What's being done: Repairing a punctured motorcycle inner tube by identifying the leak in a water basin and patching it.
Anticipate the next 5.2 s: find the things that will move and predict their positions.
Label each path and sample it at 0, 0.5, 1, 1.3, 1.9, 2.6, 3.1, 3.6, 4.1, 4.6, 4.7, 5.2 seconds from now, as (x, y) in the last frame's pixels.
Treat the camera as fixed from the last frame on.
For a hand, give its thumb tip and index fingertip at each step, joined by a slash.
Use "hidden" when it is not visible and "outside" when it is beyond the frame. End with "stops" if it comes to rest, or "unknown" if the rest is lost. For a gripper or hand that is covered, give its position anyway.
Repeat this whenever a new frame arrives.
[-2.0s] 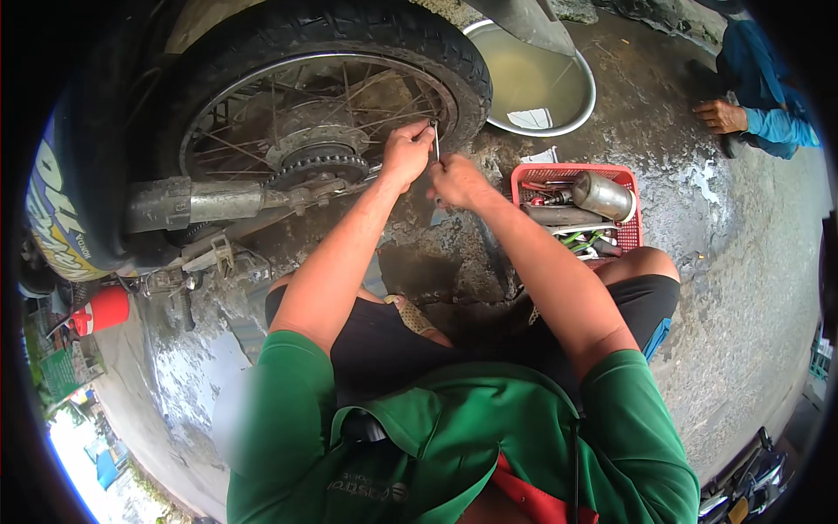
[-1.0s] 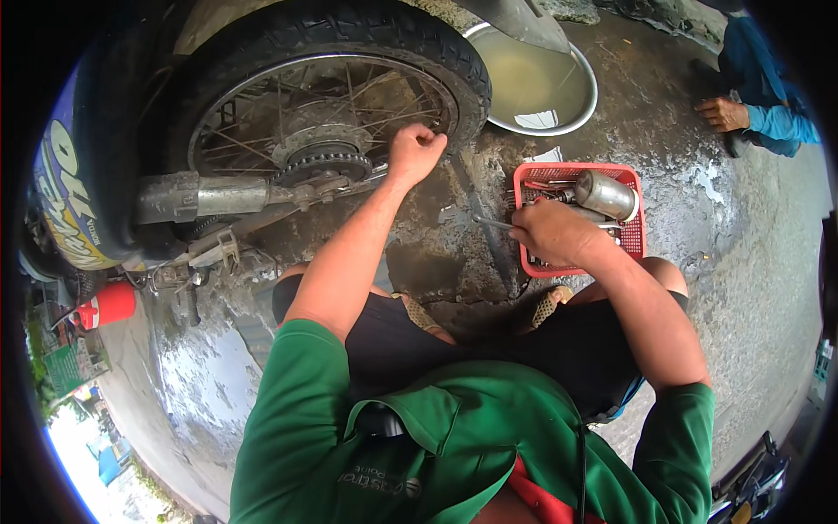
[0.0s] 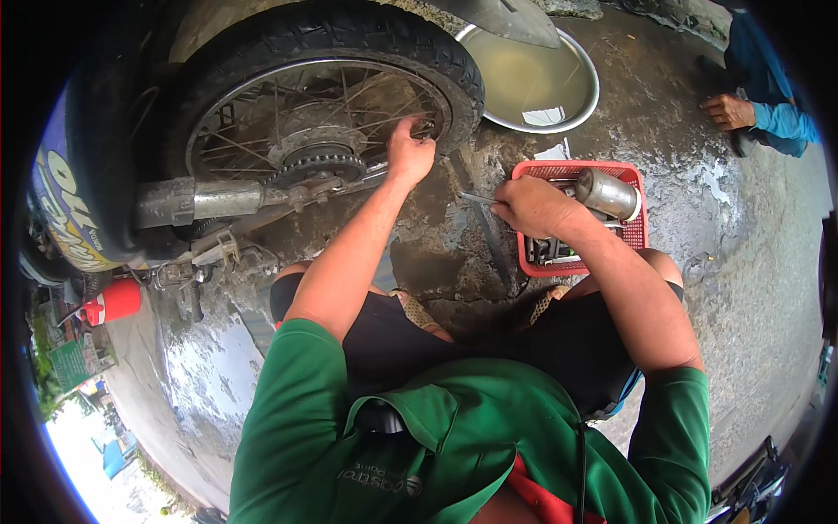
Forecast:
small silver wrench: (481, 199) (483, 203) (483, 205) (488, 208) (552, 124) (555, 157) (556, 178) (556, 178) (556, 178) (556, 178) (556, 178) hidden
red plastic tool basket: (580, 219) (580, 219) (580, 219) (580, 219) (580, 219) (580, 219) (580, 219) (580, 219) (580, 219) (580, 219) (580, 219) (604, 237)
grey metal pipe: (561, 214) (561, 214) (561, 214) (561, 214) (561, 214) (561, 214) (561, 214) (561, 214) (579, 240) (643, 223) stops
large open-end wrench: (578, 226) (578, 226) (578, 226) (578, 226) (578, 226) (578, 226) (578, 226) (578, 226) (599, 235) (639, 238) stops
small metal valve nut: hidden (425, 130) (428, 126) (429, 127) (426, 125) hidden hidden (476, 205) (476, 205) (476, 205) (476, 205) hidden
left hand: (428, 139)/(425, 126) (422, 140)/(420, 121) (429, 133)/(424, 122) (429, 128)/(425, 119) (426, 126)/(422, 123) (448, 202)/(440, 196) (484, 203)/(481, 192) (542, 191)/(536, 175) (561, 278)/(571, 240) (519, 227)/(499, 196) (504, 223)/(492, 221) (554, 219)/(546, 214)
right hand: (499, 208)/(510, 207) (500, 210)/(509, 208) (502, 215)/(511, 210) (507, 218)/(516, 212) (575, 137)/(581, 139) (570, 160)/(569, 156) (621, 137)/(620, 125) (637, 120)/(637, 120) (619, 115)/(623, 112) (670, 193)/(674, 194) (652, 223)/(659, 219) (648, 281)/(653, 275)

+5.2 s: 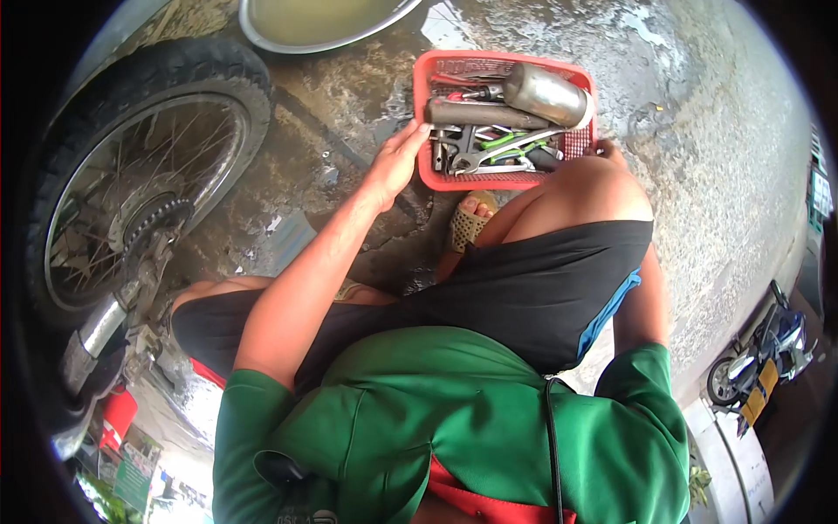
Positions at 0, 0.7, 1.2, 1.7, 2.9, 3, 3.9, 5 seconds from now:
red plastic tool basket: (504, 121) (532, 128) (573, 118) (569, 104) stops
grimy jar with white lid: (549, 96) (583, 127) (621, 122) (615, 113) (623, 123) stops
left hand: (425, 125)/(422, 119) (460, 148)/(453, 137) (498, 156)/(494, 120) (400, 162)/(392, 150) (340, 159)/(340, 151) (332, 163)/(333, 156) (375, 163)/(371, 156) (353, 175)/(349, 165)
right hand: (585, 152)/(591, 144) (538, 155)/(526, 116) (566, 127)/(579, 101) (601, 132)/(630, 106) (615, 129)/(617, 114) (614, 128)/(616, 113) (613, 114)/(622, 92) (633, 135)/(631, 107)

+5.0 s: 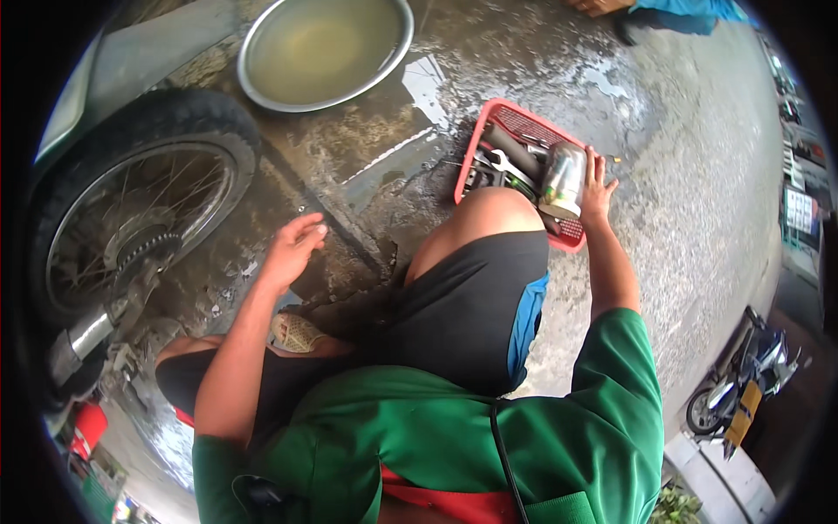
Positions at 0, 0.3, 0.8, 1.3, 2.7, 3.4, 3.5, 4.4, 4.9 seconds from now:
left hand: (326, 230)/(323, 220) (332, 208)/(327, 181) (342, 122)/(334, 98) (224, 156)/(217, 150) (220, 154)/(212, 146) (222, 154)/(214, 149) (223, 153)/(213, 149) (215, 160)/(214, 155) (191, 158)/(197, 153)
right hand: (593, 190)/(593, 163) (625, 171)/(624, 167) (304, 127)/(294, 101) (302, 264)/(294, 215) (296, 232)/(298, 187) (293, 226)/(297, 185) (292, 225)/(296, 183) (347, 91)/(354, 67) (536, 200)/(542, 191)

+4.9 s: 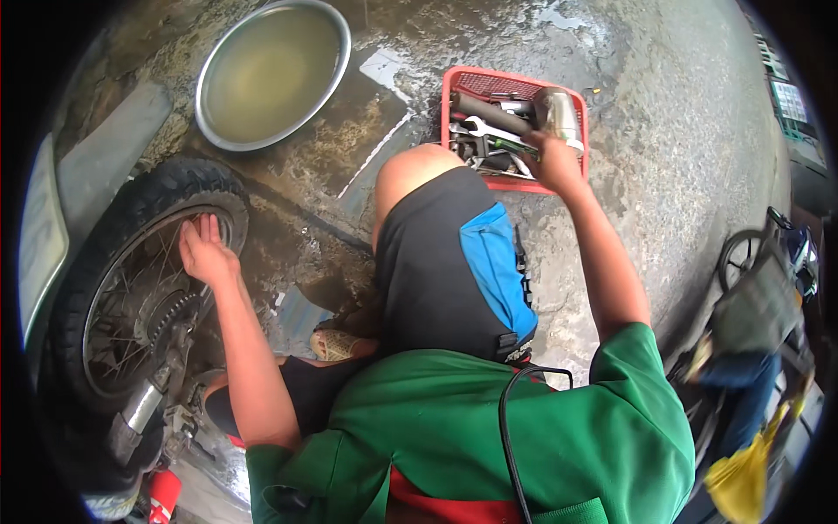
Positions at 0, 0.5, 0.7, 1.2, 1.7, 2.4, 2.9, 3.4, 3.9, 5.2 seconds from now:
green-handled pliers: (520, 148) (584, 153) (554, 115) (291, 228) (317, 282) (252, 237) (229, 220) (225, 214) (227, 218) (234, 219)
left hand: (184, 223)/(188, 216) (159, 222)/(166, 215) (161, 216)/(173, 213) (256, 229)/(261, 194) (298, 295)/(331, 279) (167, 227)/(172, 217) (172, 211)/(177, 199) (170, 215)/(177, 202) (177, 216)/(183, 205) (174, 205)/(185, 196)
right hand: (525, 153)/(529, 143) (588, 145)/(589, 133) (592, 116)/(582, 114) (283, 158)/(293, 158) (323, 271)/(302, 257) (282, 266)/(297, 247) (234, 249)/(238, 242) (230, 241)/(234, 232) (227, 235)/(235, 204) (244, 246)/(241, 204)

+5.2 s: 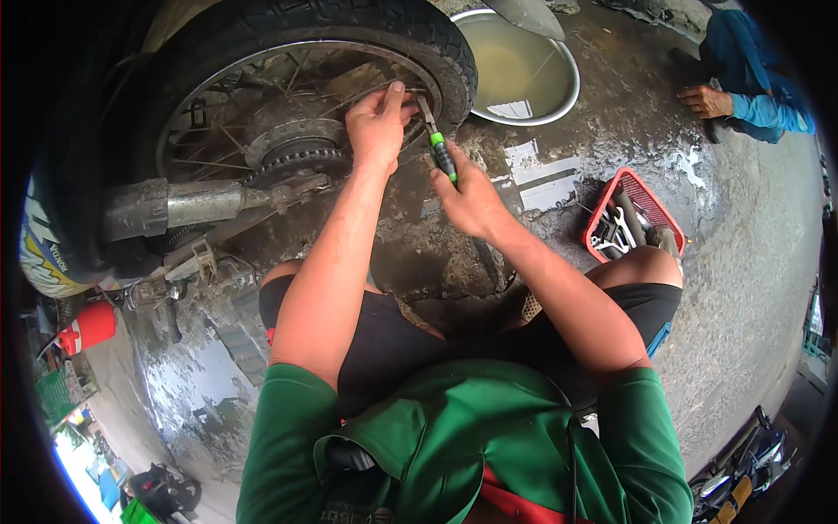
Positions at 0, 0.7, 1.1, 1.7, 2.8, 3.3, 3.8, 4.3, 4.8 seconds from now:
green-handled pliers: (437, 141) (416, 152) (410, 141) (603, 207) hidden hidden hidden hidden hidden
right hand: (434, 168)/(447, 137) (405, 178)/(415, 152) (399, 164)/(412, 137) (615, 226)/(616, 216) (533, 186)/(512, 139) (509, 195)/(486, 164) (545, 172)/(538, 212) (567, 131)/(563, 186) (577, 125)/(573, 196)

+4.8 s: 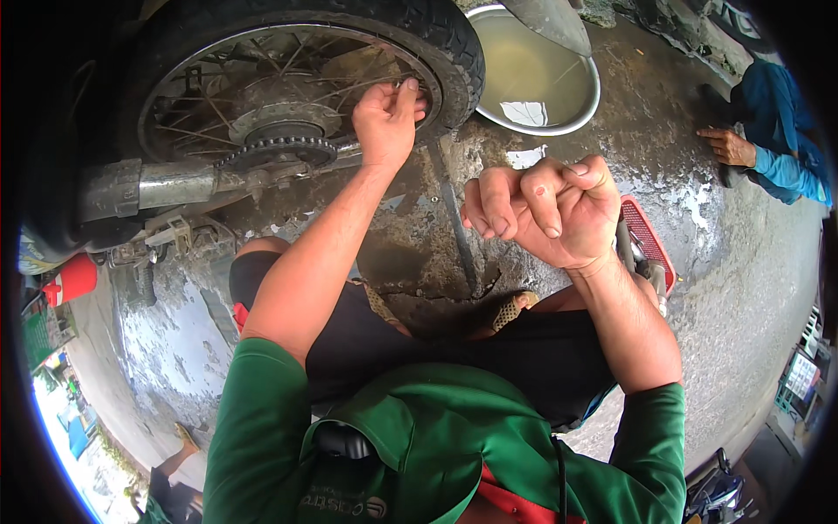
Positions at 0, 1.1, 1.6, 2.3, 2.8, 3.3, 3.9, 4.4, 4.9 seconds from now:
left hand: (412, 83)/(410, 86) (411, 86)/(408, 86) (415, 88)/(385, 77) (404, 83)/(393, 75) (401, 85)/(397, 79) (398, 83)/(387, 76) (406, 80)/(392, 73) (401, 80)/(383, 73) (397, 72)/(391, 68)
right hand: (584, 158)/(564, 235) (461, 281)/(469, 269) (456, 268)/(458, 247) (457, 256)/(457, 233) (440, 178)/(448, 164) (432, 180)/(436, 166) unknown

